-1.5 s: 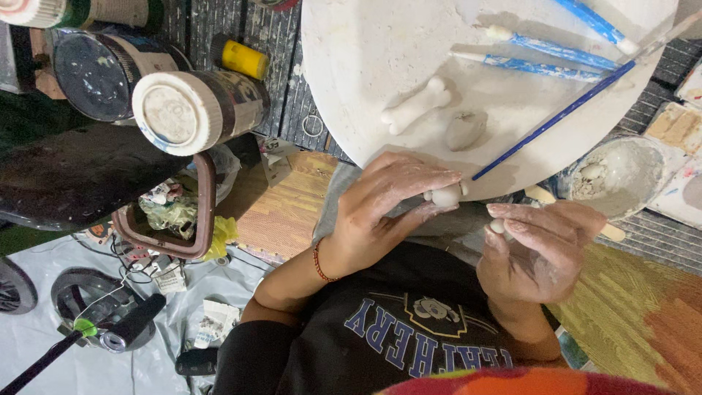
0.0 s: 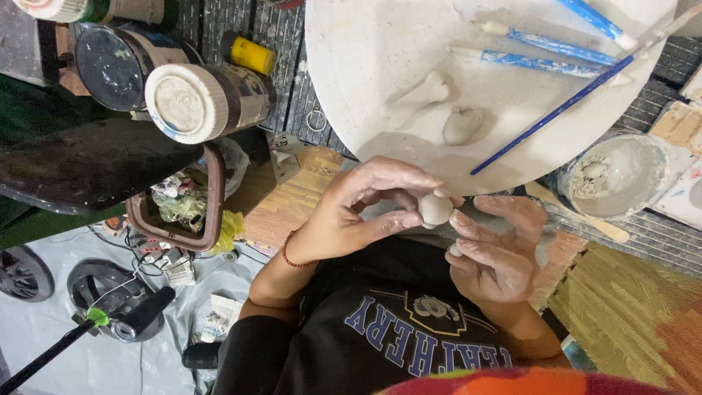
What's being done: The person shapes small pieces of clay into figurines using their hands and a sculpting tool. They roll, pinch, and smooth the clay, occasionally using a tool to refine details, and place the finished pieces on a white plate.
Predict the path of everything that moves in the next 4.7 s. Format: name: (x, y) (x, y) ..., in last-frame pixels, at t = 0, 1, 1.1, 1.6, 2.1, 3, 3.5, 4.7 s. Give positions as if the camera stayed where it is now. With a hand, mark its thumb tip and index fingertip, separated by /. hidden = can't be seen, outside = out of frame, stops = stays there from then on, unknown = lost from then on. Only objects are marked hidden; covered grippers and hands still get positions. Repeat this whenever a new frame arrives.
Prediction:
round clay figurine: (435, 208) (425, 195) (425, 192) (434, 197) (436, 206) (421, 188) (441, 210) (460, 220)
small clay ball: (456, 250) (469, 242) (471, 235) (473, 227) (465, 234) hidden hidden (432, 149)
round white turntable plate: (490, 60) (490, 60) (490, 60) (490, 60) (490, 60) (484, 56) (494, 45) (494, 45)
left hand: (414, 222)/(420, 181) (423, 212)/(435, 174) (421, 209)/(432, 172) (427, 221)/(438, 176) (420, 227)/(423, 185) (408, 184)/(419, 138) (425, 207)/(443, 175) (447, 242)/(461, 191)
right hand: (441, 252)/(467, 240) (455, 235)/(476, 228) (463, 230)/(485, 227) (462, 231)/(484, 216) (454, 234)/(476, 223) (463, 169)/(479, 154) (450, 213)/(463, 200) (466, 255)/(490, 217)

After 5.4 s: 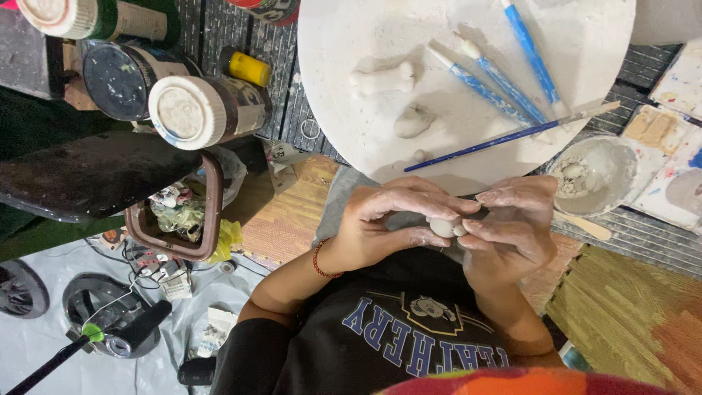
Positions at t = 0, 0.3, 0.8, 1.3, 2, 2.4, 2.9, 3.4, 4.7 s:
round clay figurine: (445, 225) (419, 193) (425, 174) (457, 191) (460, 198) (463, 201) (463, 203) (467, 202) (466, 213)
thin dark blue paintbrush: (513, 135) (513, 135) (531, 140) (620, 234) (608, 247) (606, 250) (613, 243) (610, 242) (620, 227)
left hand: (437, 248)/(445, 215) (414, 214)/(422, 177) (426, 199)/(430, 161) (445, 211)/(463, 181) (449, 217)/(462, 190) (452, 222)/(467, 193) (455, 223)/(469, 197) (454, 224)/(473, 192) (453, 230)/(477, 202)
right hand: (459, 245)/(473, 229) (488, 175)/(488, 162) (486, 163)/(486, 149) (685, 257)/(681, 227) (670, 279)/(684, 244) (667, 263)/(697, 243) (672, 253)/(679, 238) (663, 253)/(693, 241) (683, 234)/(675, 211)

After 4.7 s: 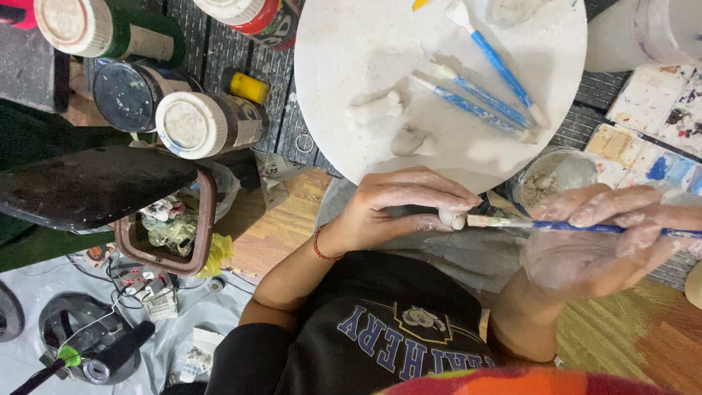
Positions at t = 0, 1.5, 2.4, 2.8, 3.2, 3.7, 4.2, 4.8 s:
round clay figurine: (452, 217) (458, 207) (439, 197) (448, 216) (440, 235) (429, 243) (428, 243) (356, 210)
thin dark blue paintbrush: (587, 227) (617, 204) (489, 91) stops
left hand: (441, 234)/(462, 206) (455, 227)/(461, 199) (435, 212)/(432, 179) (446, 237)/(429, 203) (432, 256)/(420, 232) (408, 255)/(406, 240) (408, 265)/(413, 244) (364, 215)/(355, 195)
right hand: (639, 232)/(630, 212) (636, 216)/(649, 200) (478, 168)/(496, 125) (447, 228)/(455, 201) (438, 247)/(448, 224) (427, 257)/(435, 233) (428, 259)/(434, 232) (415, 202)/(438, 186)

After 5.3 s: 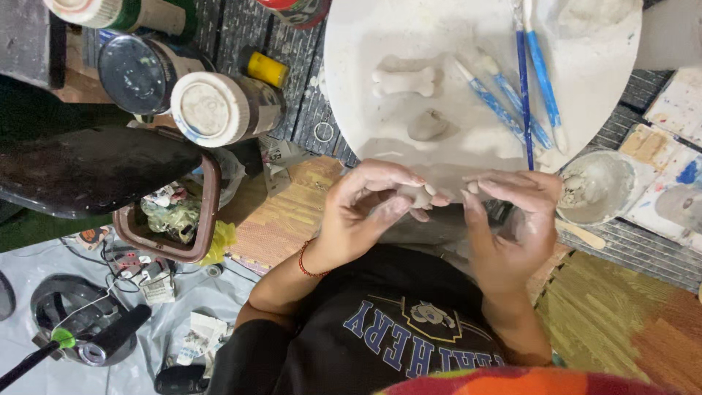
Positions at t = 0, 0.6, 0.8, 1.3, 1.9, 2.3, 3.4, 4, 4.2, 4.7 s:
round clay figurine: (418, 196) (562, 209) (569, 197) (475, 178) (466, 174) (463, 175) stops
small clay ball: (473, 188) (623, 240) (624, 242) (506, 206) (478, 185) (473, 185) hidden hidden hidden hidden
left hand: (408, 209)/(413, 181) (536, 226)/(562, 191) (548, 219)/(568, 173) (466, 199)/(472, 166) (450, 190)/(462, 157) (452, 190)/(461, 161) stops
right hand: (461, 191)/(486, 185) (575, 243)/(614, 240) (571, 240)/(613, 243) (477, 214)/(505, 205) (460, 197)/(483, 185) (457, 193)/(478, 185) (457, 196)/(478, 190) stops

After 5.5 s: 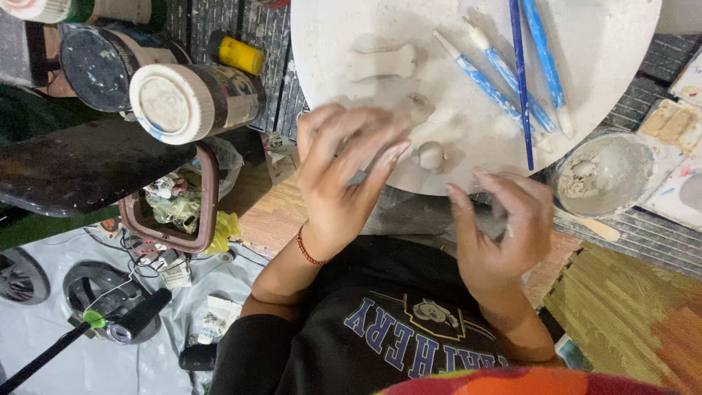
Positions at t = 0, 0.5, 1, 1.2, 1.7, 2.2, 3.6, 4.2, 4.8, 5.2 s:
small gray clay lump: (414, 111) (428, 145) (430, 158) (433, 154) (417, 103) (432, 138) hidden (403, 89) stops
tiny clay piece: hidden hidden hidden hidden (497, 174) (493, 180) hidden (414, 188) (424, 188) (430, 188)
left hand: (405, 148)/(397, 120) (409, 175)/(407, 136) (419, 178)/(416, 145) (420, 175)/(416, 140) (406, 131)/(404, 99) (418, 161)/(417, 136) (315, 120)/(419, 55) (355, 99)/(472, 43) (364, 106)/(482, 66) (353, 107)/(477, 69)
right hand: (450, 187)/(485, 173) (438, 166)/(469, 136) (435, 170)/(459, 161) (443, 165)/(465, 157) (506, 182)/(505, 166) (486, 182)/(516, 165) (407, 294)/(411, 209) (426, 282)/(433, 188) (426, 254)/(504, 199) (437, 259)/(477, 177)

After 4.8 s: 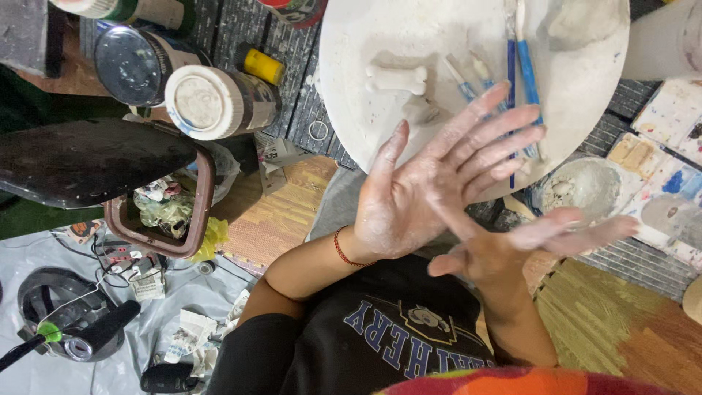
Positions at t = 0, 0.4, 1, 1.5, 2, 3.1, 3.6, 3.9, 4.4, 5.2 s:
tiny clay piece: (433, 197) (438, 197) (429, 211) (437, 222) (479, 245) hidden hidden (474, 270) (476, 271) (485, 274)
left hand: (394, 122)/(490, 97) (382, 121)/(486, 99) (385, 132)/(483, 110) (382, 154)/(474, 112) (466, 248)/(488, 227) (468, 263)/(485, 250) (471, 268)/(482, 254) (459, 273)/(483, 259) (464, 276)/(477, 263) (462, 275)/(486, 263)
right hand: (428, 261)/(500, 211) (437, 266)/(476, 192) (428, 258)/(472, 202) (435, 228)/(446, 233) (479, 253)/(490, 240) (489, 264)/(499, 258) (491, 269)/(501, 257) (476, 280)/(491, 275) (473, 284)/(493, 274) (485, 273)/(508, 261)

